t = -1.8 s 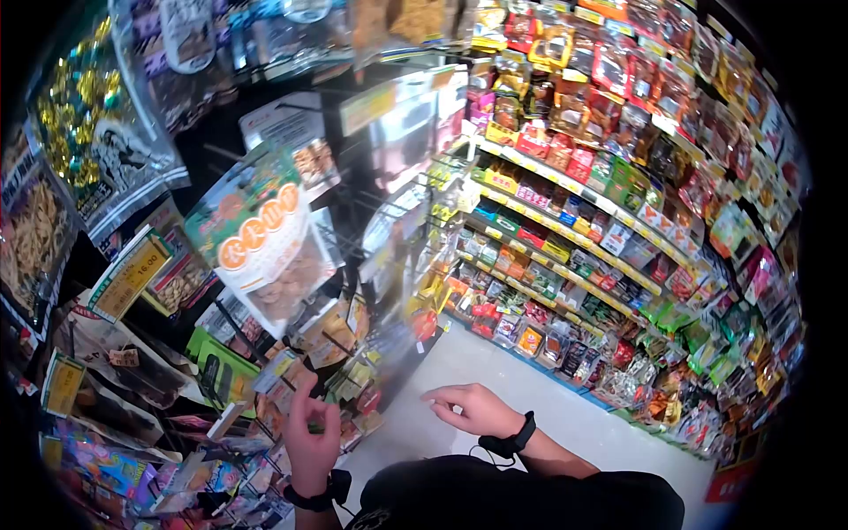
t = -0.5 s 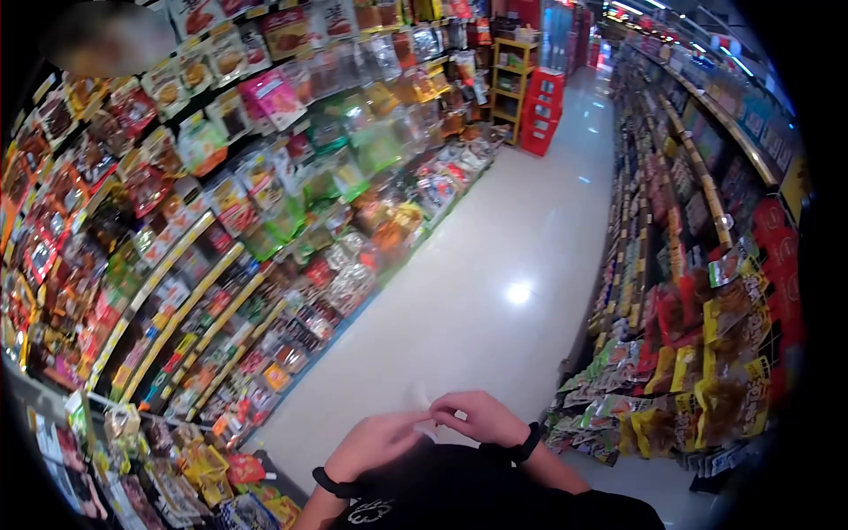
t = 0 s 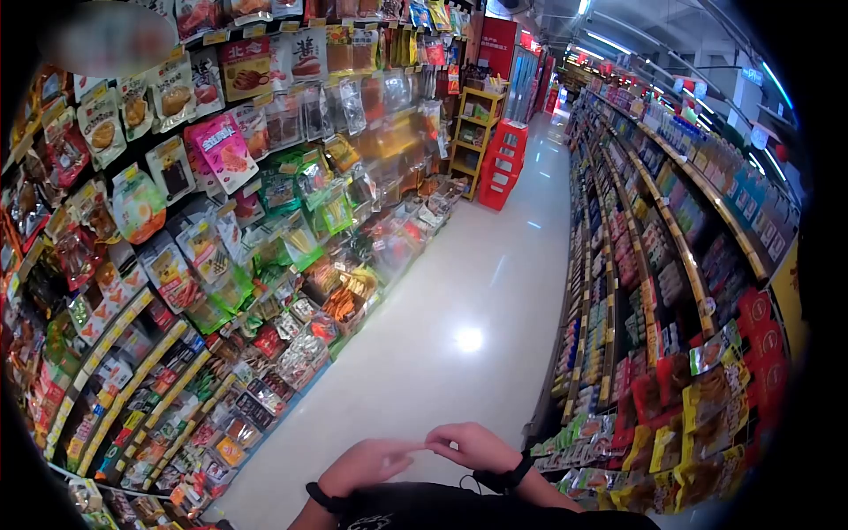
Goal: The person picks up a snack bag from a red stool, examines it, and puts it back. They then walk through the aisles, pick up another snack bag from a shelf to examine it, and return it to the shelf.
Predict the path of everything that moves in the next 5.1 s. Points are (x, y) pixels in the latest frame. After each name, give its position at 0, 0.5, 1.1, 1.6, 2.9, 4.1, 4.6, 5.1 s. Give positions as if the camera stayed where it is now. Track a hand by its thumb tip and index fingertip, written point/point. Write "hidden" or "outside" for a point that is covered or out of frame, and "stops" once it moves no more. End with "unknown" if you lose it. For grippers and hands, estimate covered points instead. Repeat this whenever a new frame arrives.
left hand: (409, 457)/(423, 441) (449, 373)/(466, 360) (471, 270)/(475, 258) (493, 227)/(496, 226) (506, 154)/(507, 153) (516, 140)/(517, 142) (507, 132)/(507, 133) (508, 127)/(508, 129)
right hand: (434, 446)/(429, 441) (482, 372)/(478, 365) (536, 274)/(533, 272) (529, 230)/(526, 230) (529, 156)/(527, 152) (536, 137)/(535, 138) (528, 125)/(527, 125) (526, 124)/(524, 123)

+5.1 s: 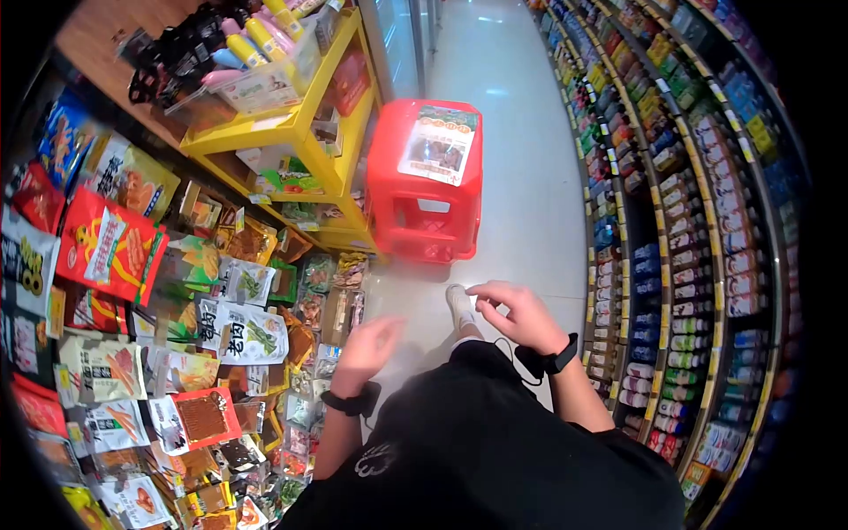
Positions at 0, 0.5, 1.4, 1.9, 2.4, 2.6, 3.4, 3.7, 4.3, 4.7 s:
green and white dried plum snack bag: (439, 144) (439, 144) (401, 171) (440, 437) (498, 486) (495, 510) outside outside outside outside
left hand: (398, 328)/(401, 317) (416, 184)/(408, 167) (416, 211)/(404, 202) (491, 461)/(478, 461) (542, 501)/(533, 506) (547, 516)/(538, 521) outside outside outside outside
right hand: (482, 302)/(471, 290) (490, 172)/(481, 159) (465, 146)/(448, 142) (523, 336)/(480, 353) (547, 445)/(537, 454) (529, 475)/(524, 480) outside outside outside outside

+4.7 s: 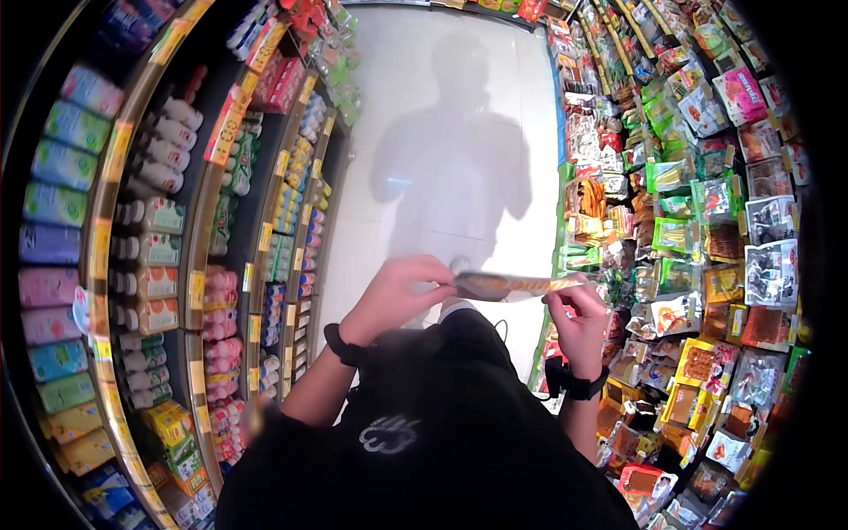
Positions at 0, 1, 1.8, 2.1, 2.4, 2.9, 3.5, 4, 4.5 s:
green and white dried plum snack bag: (514, 285) (566, 80) outside outside outside outside outside outside outside
left hand: (450, 286)/(451, 280) (524, 77)/(521, 72) outside outside outside outside outside outside outside
right hand: (550, 293)/(553, 292) (593, 90)/(594, 87) outside outside outside outside outside outside outside

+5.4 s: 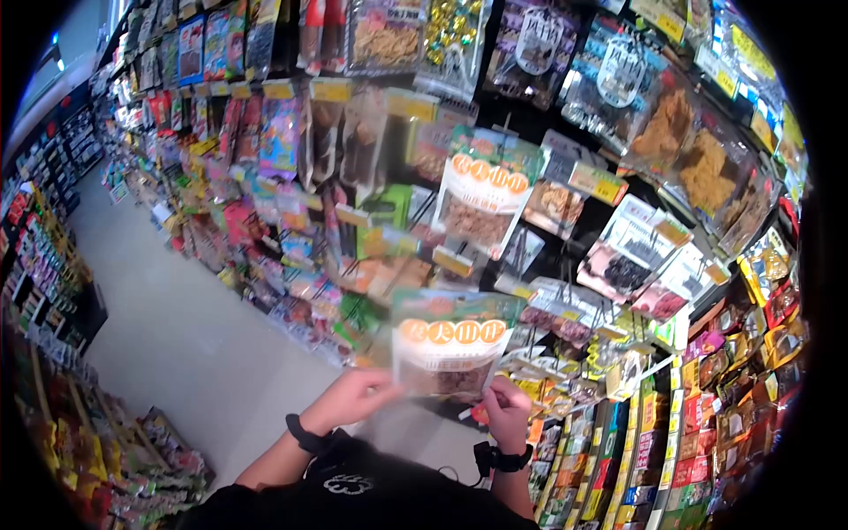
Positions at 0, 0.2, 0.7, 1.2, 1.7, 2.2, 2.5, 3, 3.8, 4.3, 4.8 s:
green and white dried plum snack bag: (448, 344) (463, 286) (485, 212) (488, 214) (479, 211) (428, 305) (428, 383) (268, 446) outside outside outside
left hand: (402, 389)/(397, 391) (409, 332)/(401, 337) (422, 245)/(421, 250) (430, 243)/(432, 243) (427, 255)/(432, 259) (403, 337)/(409, 338) (383, 377)/(384, 363) (293, 501)/(293, 493) outside outside outside
right hand: (482, 390)/(482, 386) (493, 343)/(494, 339) (498, 271)/(495, 269) (502, 270)/(498, 269) (504, 284)/(505, 270) (483, 335)/(483, 332) (459, 342)/(451, 333) (350, 461)/(348, 456) outside outside (129, 510)/(123, 512)

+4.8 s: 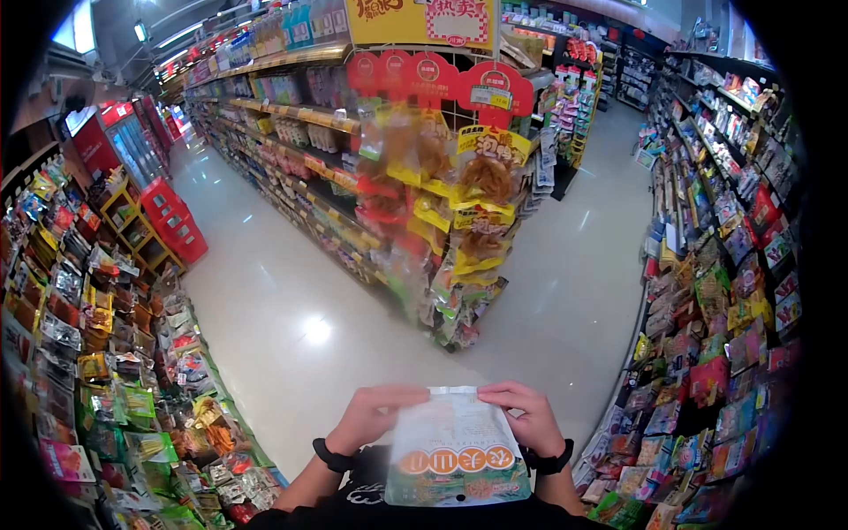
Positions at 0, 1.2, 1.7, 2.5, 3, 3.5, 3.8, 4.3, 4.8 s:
green and white dried plum snack bag: (454, 448) (255, 326) (228, 261) (222, 216) (205, 200) (173, 215) (158, 234) (161, 207) (166, 189)
left hand: (419, 399)/(425, 392) (234, 318)/(232, 307) (228, 282)/(226, 284) (223, 222)/(223, 224) (203, 210)/(202, 209) (172, 223)/(172, 224) (162, 239)/(161, 240) (159, 214)/(158, 216) (162, 197)/(162, 198)
right hand: (490, 402)/(482, 391) (265, 292)/(259, 287) (254, 254)/(252, 255) (330, 97)/(338, 93) (301, 101)/(301, 104) (221, 142)/(222, 143) (189, 170)/(190, 169) (176, 181)/(174, 182) (176, 184)/(175, 186)

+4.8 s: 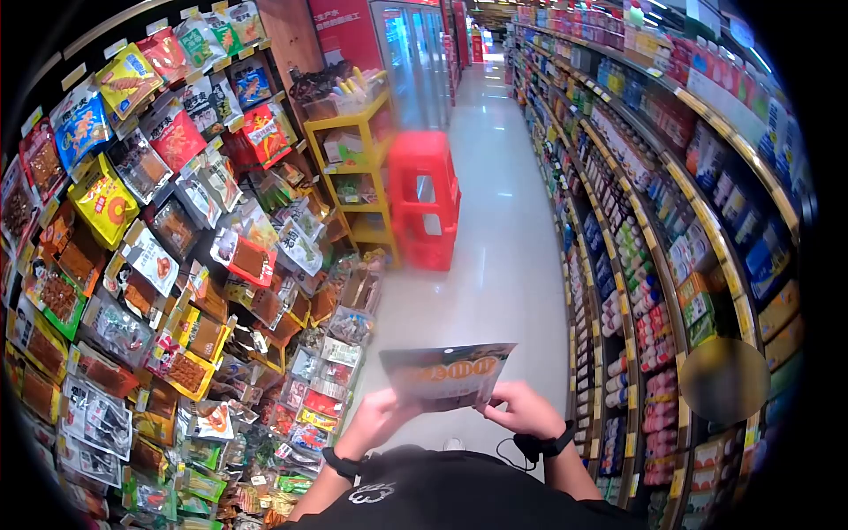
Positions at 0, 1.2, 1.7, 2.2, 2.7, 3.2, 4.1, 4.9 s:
green and white dried plum snack bag: (447, 376) (345, 234) (360, 201) (406, 157) (415, 143) stops
left hand: (418, 407)/(416, 404) (321, 262)/(320, 262) (352, 217)/(353, 222) (397, 174)/(394, 181) (396, 153)/(398, 154) (392, 145)/(393, 148) (404, 161)/(406, 163) (379, 230)/(379, 234)
right hand: (482, 403)/(475, 397) (361, 244)/(360, 249) (385, 195)/(381, 200) (428, 158)/(425, 164) (423, 147)/(422, 152) (413, 143)/(416, 148) (442, 230)/(442, 236) (450, 338)/(448, 338)

